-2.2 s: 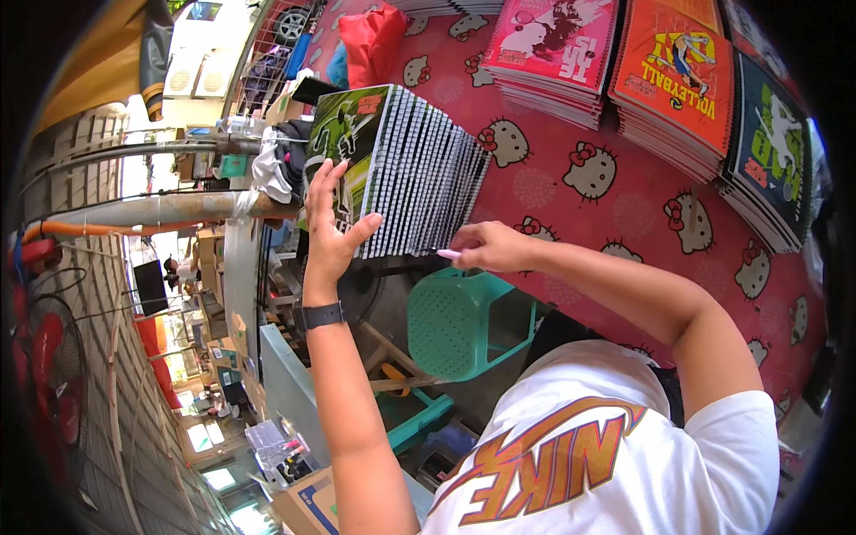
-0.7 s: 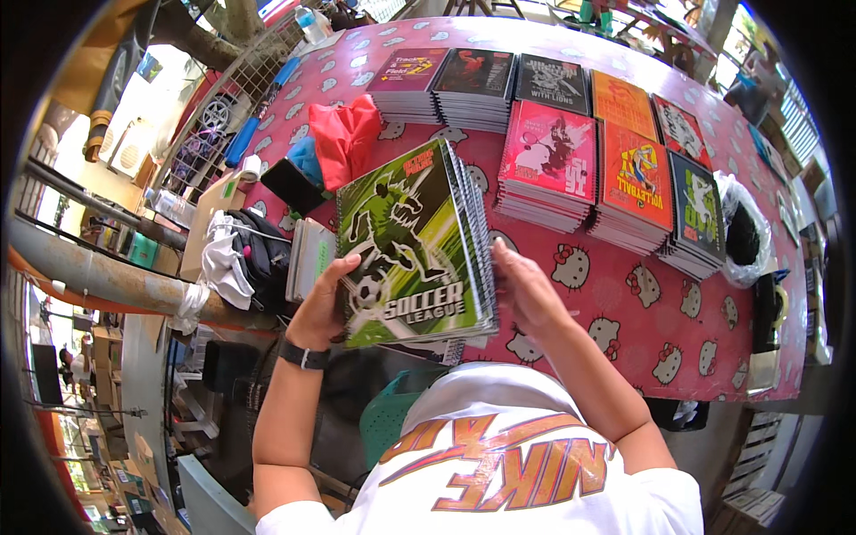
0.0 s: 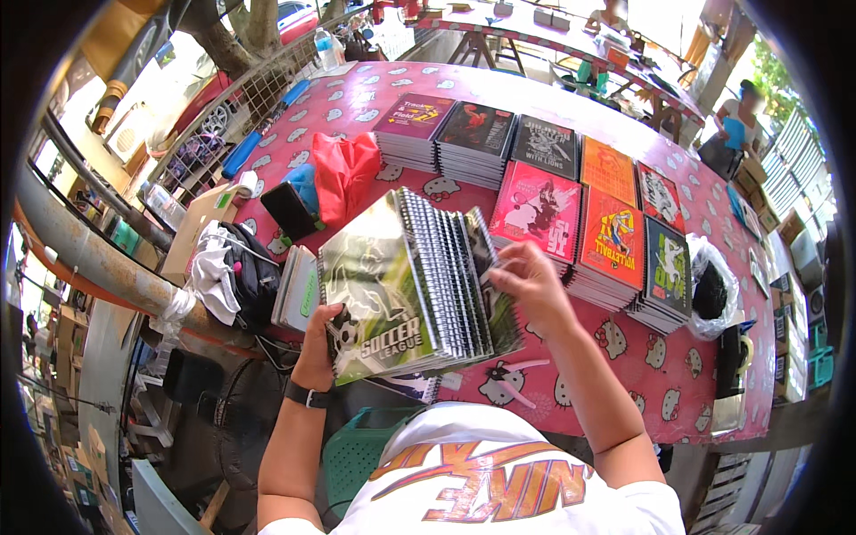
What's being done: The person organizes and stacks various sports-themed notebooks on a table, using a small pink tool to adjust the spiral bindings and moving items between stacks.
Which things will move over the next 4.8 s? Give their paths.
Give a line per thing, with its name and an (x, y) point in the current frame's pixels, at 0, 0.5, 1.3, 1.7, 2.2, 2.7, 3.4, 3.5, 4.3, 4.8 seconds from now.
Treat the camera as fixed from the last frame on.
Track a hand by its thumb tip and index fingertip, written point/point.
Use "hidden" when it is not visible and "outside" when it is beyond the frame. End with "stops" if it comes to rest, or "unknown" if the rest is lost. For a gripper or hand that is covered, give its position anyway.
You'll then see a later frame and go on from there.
stack of green soccer notebooks: (395, 288) (414, 296) (443, 299) (467, 279) (393, 186) (391, 186) (381, 180) stops
stack of white karate notebooks: (412, 387) (412, 387) (412, 387) (412, 387) (412, 387) (412, 387) (402, 316) (402, 319) (447, 327) (451, 323)
pink-handled pliers: (512, 377) (512, 377) (512, 377) (512, 377) (512, 377) (512, 377) (512, 377) (506, 369) (469, 401) (457, 401)
left hand: (339, 306)/(363, 295) (343, 284)/(375, 279) (383, 282)/(403, 282) (400, 255)/(414, 252) (347, 166)/(371, 157) (359, 153)/(372, 168) (359, 308)/(349, 292) (356, 315)/(354, 303) (439, 365)/(410, 296) (427, 368)/(405, 299)
right hand: (490, 271)/(499, 256) (490, 246)/(496, 217) (500, 292)/(470, 290) (535, 284)/(498, 280) (429, 170)/(415, 177) (410, 186)/(404, 197) (475, 364)/(481, 339) (480, 377)/(489, 344) (476, 418)/(463, 389) (459, 417)/(444, 391)

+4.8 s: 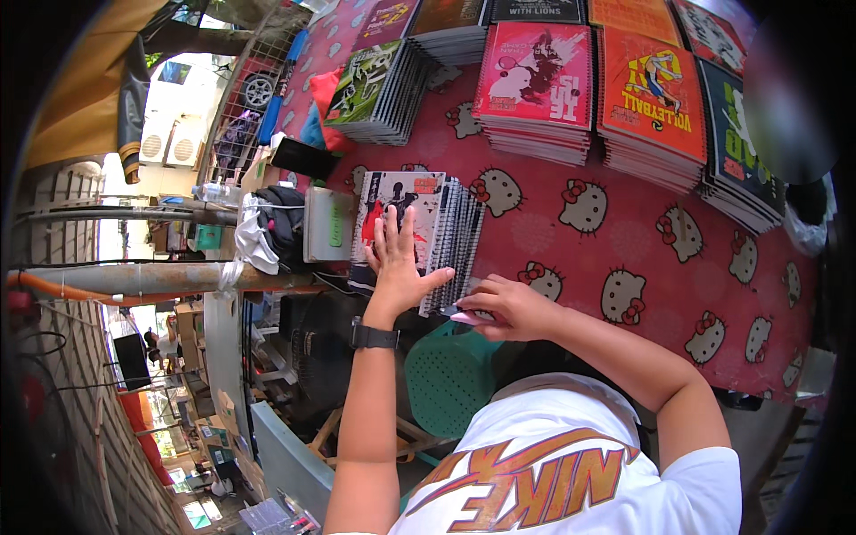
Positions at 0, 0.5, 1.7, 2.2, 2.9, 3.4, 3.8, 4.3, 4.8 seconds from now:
pink-handled pliers: (468, 316) (471, 314) (500, 311) (476, 314) (466, 319) (466, 315) (473, 316) (467, 310) (465, 310)
right hand: (483, 331)/(462, 304) (476, 333)/(463, 308) (506, 328)/(491, 299) (482, 327)/(466, 307) (476, 335)/(461, 320) (473, 324)/(456, 306) (478, 325)/(460, 304) (477, 317)/(459, 303) (479, 332)/(463, 316)

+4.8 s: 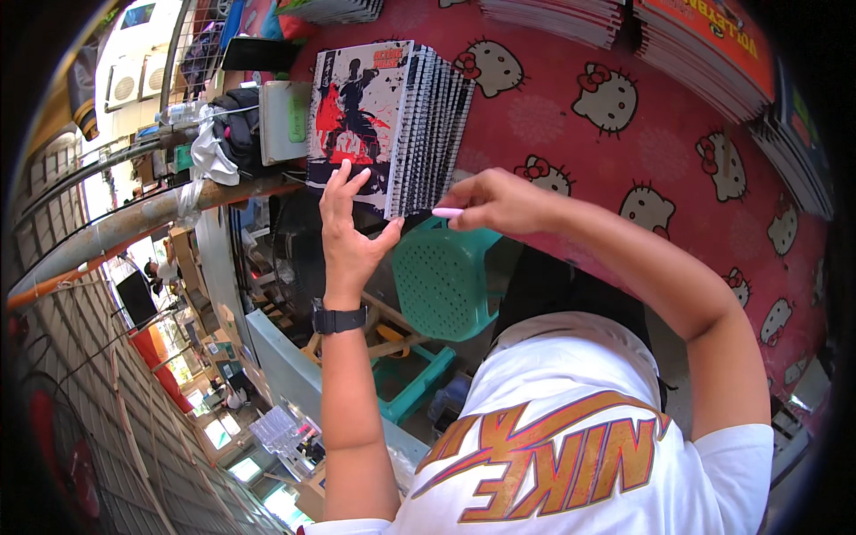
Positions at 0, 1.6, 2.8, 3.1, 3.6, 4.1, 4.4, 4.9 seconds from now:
pink-handled pliers: (445, 211) (460, 213) (464, 213) (463, 215) (463, 209) (465, 216) (461, 217) hidden
right hand: (463, 239)/(444, 217) (468, 215)/(448, 199) (473, 218)/(459, 198) (466, 220)/(464, 209) (473, 220)/(468, 206) (474, 222)/(460, 202) (462, 221)/(459, 206) (455, 229)/(458, 220)

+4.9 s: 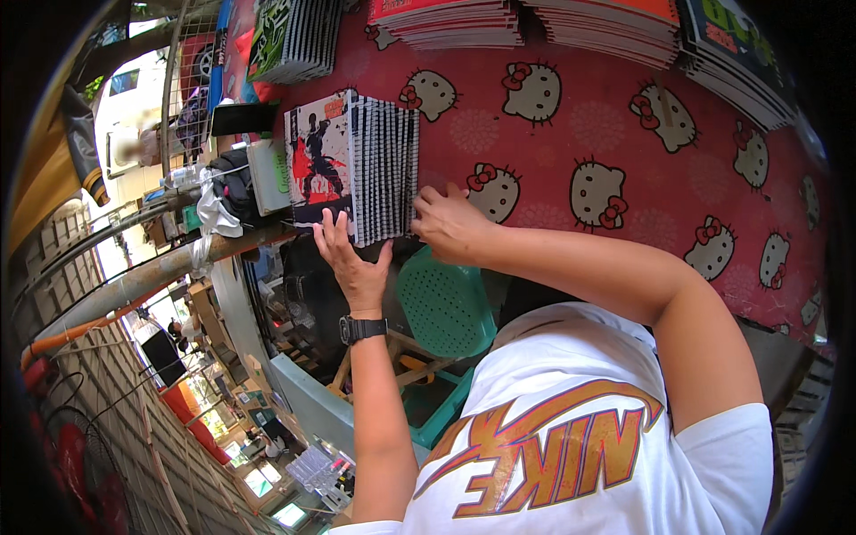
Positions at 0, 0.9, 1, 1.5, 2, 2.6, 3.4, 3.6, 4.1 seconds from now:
stack of white karate notebooks: (341, 163) (341, 163) (341, 163) (341, 163) (354, 167) (348, 154) (369, 146) (365, 129) (388, 112)
right hand: (431, 245)/(434, 236) (441, 233)/(432, 219) (444, 233)/(434, 219) (429, 230)/(442, 222) (481, 162)/(500, 131) (409, 128)/(424, 118) (388, 137)/(418, 119) (385, 121)/(412, 99) (401, 119)/(446, 89)

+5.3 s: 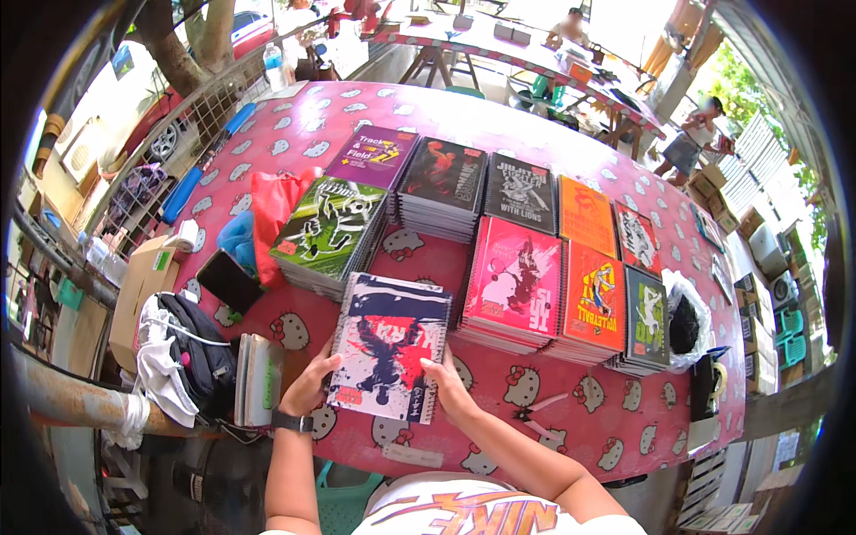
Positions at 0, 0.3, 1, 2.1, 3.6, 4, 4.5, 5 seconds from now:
stack of white karate notebooks: (391, 346) (397, 346) (399, 309) (422, 258) (412, 255) stops
dark badminton notebook: (647, 317) (647, 317) (647, 317) (647, 317) (647, 317) (647, 317) (627, 310) (598, 429)
red and white baseball notebook: (637, 239) (637, 239) (637, 239) (637, 239) (637, 239) (637, 239) (637, 239) (643, 223)
left hand: (337, 357)/(350, 335) (344, 352)/(357, 334) (306, 342)/(312, 332) (398, 292)/(368, 291) (349, 362)/(335, 342) (518, 411)/(509, 412) (622, 264)/(612, 261) (622, 217)/(612, 205)
right hand: (423, 360)/(432, 333) (430, 361)/(440, 338) (456, 355)/(441, 340) (431, 386)/(436, 350) (501, 407)/(510, 411) (626, 386)/(623, 382) (637, 315)/(652, 312) (612, 430)/(616, 416)

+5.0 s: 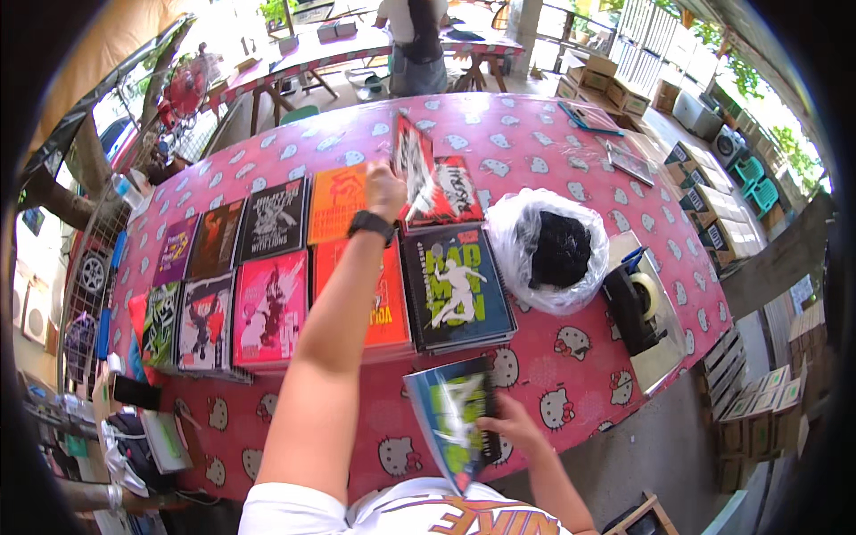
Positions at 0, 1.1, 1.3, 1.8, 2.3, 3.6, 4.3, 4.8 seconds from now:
dark badminton notebook: (455, 421) (440, 380) (440, 380) (440, 380) hidden hidden hidden hidden
red and white baseball notebook: (417, 170) (372, 416) (372, 416) (372, 416) (372, 416) hidden hidden hidden
orange-red volleyball notebook: (368, 294) (437, 439) (435, 438) (427, 438) (450, 434) hidden hidden hidden
orange gymnastics notebook: (340, 202) (363, 199) (357, 215) (320, 249) (384, 432) hidden hidden hidden
black jiu-jitsu notebook: (274, 221) (274, 221) (274, 221) (274, 221) (274, 221) (394, 430) (405, 423) (405, 423)
white karate notebook: (206, 322) (206, 322) (206, 322) (206, 322) (206, 322) (206, 322) (229, 311) (424, 421)
black and red basketball notebook: (215, 238) (215, 238) (215, 238) (215, 238) (215, 238) (215, 238) (243, 227) (287, 386)
left hand: (396, 176)/(382, 170) (347, 201)/(321, 188) (309, 200)/(310, 197) (340, 255)/(279, 228) (374, 432)/(344, 402) (358, 431)/(336, 420) (245, 248)/(216, 237) (287, 406)/(285, 393)
right hand: (482, 416)/(487, 396) (461, 440)/(478, 439) (458, 443)/(484, 438) (466, 447)/(481, 428) (477, 407)/(482, 394) (452, 410)/(465, 400) (237, 315)/(257, 280) (459, 435)/(476, 429)

